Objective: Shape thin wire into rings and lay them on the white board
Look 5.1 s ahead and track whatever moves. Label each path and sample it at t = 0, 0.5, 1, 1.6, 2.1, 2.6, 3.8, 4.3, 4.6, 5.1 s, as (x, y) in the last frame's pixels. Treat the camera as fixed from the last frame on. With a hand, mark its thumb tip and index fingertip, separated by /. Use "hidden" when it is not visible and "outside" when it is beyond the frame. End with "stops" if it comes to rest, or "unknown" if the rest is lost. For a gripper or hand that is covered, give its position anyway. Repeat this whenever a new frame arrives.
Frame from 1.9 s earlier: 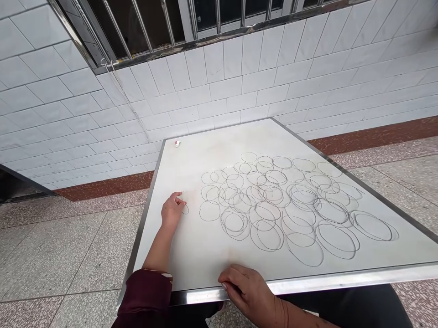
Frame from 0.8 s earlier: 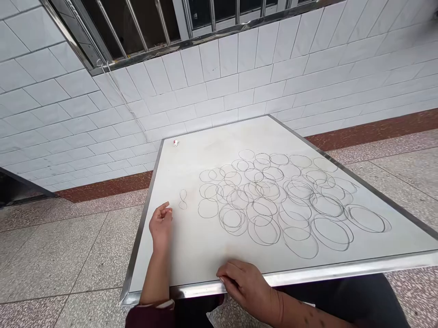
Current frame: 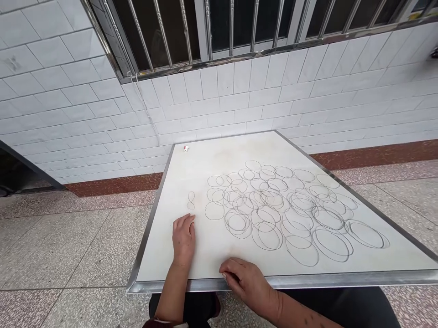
figure-eight twisted thin wire: (191, 201) (193, 203) (191, 205) (191, 205) (192, 206) (190, 205) (186, 206) (188, 217) (191, 223) (203, 225)
left hand: (191, 224)/(197, 217) (193, 218)/(199, 210) (192, 218)/(199, 213) (193, 218)/(199, 216) (191, 217)/(196, 210) (181, 215)/(178, 207) (181, 210)/(178, 208) (186, 221)/(183, 218) (191, 224)/(185, 220) (203, 231)/(196, 225)
right hand: (226, 272)/(222, 275) (196, 202)/(190, 203) (190, 203)/(189, 206) (190, 203)/(193, 206) (192, 204)/(193, 206) (193, 197)/(190, 198) (196, 205)/(196, 206) (197, 224)/(200, 223) (201, 230)/(204, 229) (207, 222)/(208, 221)

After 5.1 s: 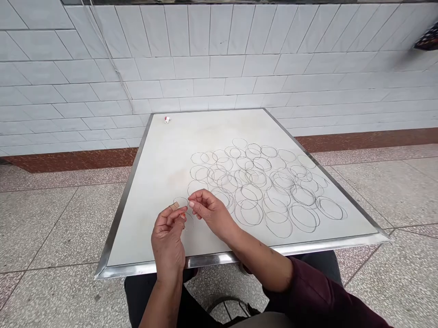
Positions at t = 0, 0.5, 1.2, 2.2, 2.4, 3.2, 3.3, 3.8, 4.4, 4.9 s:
figure-eight twisted thin wire: (183, 206) (188, 209) (191, 211) (187, 219) (188, 221) (190, 225) (190, 225) (192, 224) (193, 228) (195, 229)
left hand: (184, 213)/(176, 207) (188, 211)/(181, 205) (193, 212)/(184, 205) (187, 213)/(176, 203) (189, 215)/(178, 203) (193, 217)/(184, 207) (192, 218)/(183, 207) (195, 220)/(187, 209) (194, 222)/(184, 208) (198, 224)/(190, 211)
right hand: (189, 203)/(190, 202) (189, 205)/(193, 207) (191, 205)/(194, 207) (195, 208)/(189, 208) (194, 211)/(188, 215) (197, 212)/(192, 219) (197, 214)/(193, 224) (196, 217)/(197, 227) (197, 217)/(195, 210) (198, 226)/(197, 218)

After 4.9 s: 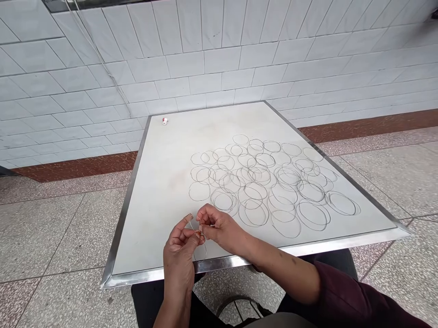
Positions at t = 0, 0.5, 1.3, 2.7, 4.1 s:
figure-eight twisted thin wire: (197, 235) (198, 234) (188, 223) (195, 219) (192, 219)
left hand: (199, 230)/(191, 216) (203, 232)/(194, 216) (186, 218)/(177, 208) (200, 213)/(193, 196) (194, 212)/(182, 203)
right hand: (200, 231)/(198, 223) (203, 223)/(197, 222) (201, 225)/(196, 224) (198, 199)/(195, 206) (192, 238)/(193, 228)

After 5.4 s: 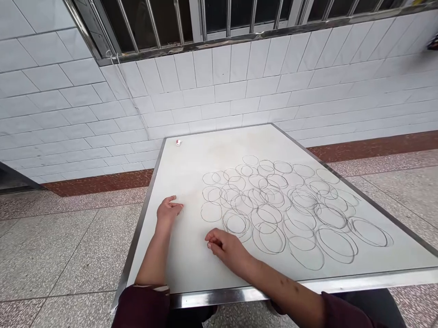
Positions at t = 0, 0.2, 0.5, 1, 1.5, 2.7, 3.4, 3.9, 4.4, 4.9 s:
figure-eight twisted thin wire: (182, 206) (183, 203) (183, 198) stops
thin wire ring: (211, 211) (211, 211) (211, 211) (211, 211) (211, 211) (211, 211) (211, 211) (211, 211) (205, 219) (222, 260)
left hand: (182, 202)/(177, 197) (183, 199)/(180, 195) (181, 202)/(181, 192) (181, 200)/(180, 191) (175, 208)/(174, 196) (187, 218)/(191, 209) (193, 252)/(200, 241) (193, 255)/(201, 245) (187, 249)/(190, 242) (212, 279)/(208, 265)
right hand: (211, 245)/(207, 244) (212, 248)/(207, 246) (212, 249)/(207, 248) (211, 250)/(206, 249) (211, 250)/(206, 249) (210, 250)/(207, 251) (207, 250)/(204, 253) (214, 222)/(214, 223) (213, 229)/(212, 234) (234, 290)/(229, 293)

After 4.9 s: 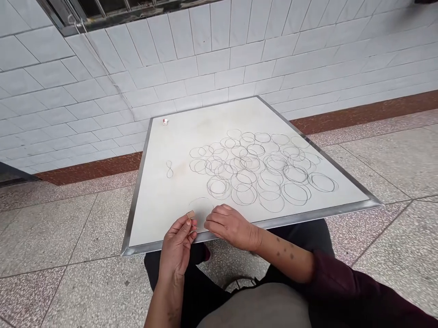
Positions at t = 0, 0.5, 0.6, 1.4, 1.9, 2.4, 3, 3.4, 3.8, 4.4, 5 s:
thin wire ring: (202, 210) (225, 234) (226, 236) (225, 244) (229, 247) (233, 248) (209, 229) (208, 227) (209, 222) (202, 225) (200, 227)
left hand: (192, 220)/(190, 215) (212, 233)/(212, 228) (213, 234)/(213, 230) (212, 234)/(207, 218) (217, 238)/(210, 217) (219, 241)/(214, 222) (201, 230)/(190, 214) (201, 229)/(190, 215) (200, 227)/(189, 215) stops
right hand: (209, 227)/(207, 231) (212, 219)/(208, 221) (214, 223)/(211, 224) (213, 236)/(210, 234) (218, 242)/(209, 238) (220, 239)/(216, 242) (213, 228)/(210, 215) (216, 222)/(207, 210) (216, 221)/(214, 210) (216, 223)/(210, 219) (214, 228)/(206, 225)

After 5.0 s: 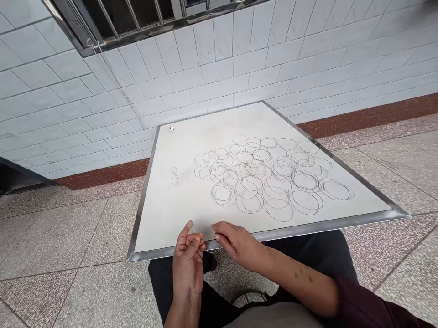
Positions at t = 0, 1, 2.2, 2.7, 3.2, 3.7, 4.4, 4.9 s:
thin wire ring: (203, 234) (208, 240) (205, 240) (204, 240) (202, 238) (202, 240) (208, 245) (214, 249)
left hand: (199, 233)/(191, 222) (201, 232)/(192, 221) (202, 230)/(191, 219) (202, 229)/(192, 219) (200, 230)/(190, 219) (199, 232)/(190, 220) (215, 242)/(206, 222) (219, 244)/(216, 233)
right hand: (217, 236)/(210, 232) (212, 243)/(210, 230) (208, 248)/(205, 238) (208, 247)/(202, 237) (205, 248)/(201, 238) (206, 252)/(203, 242) (212, 249)/(203, 244) (216, 248)/(203, 238)

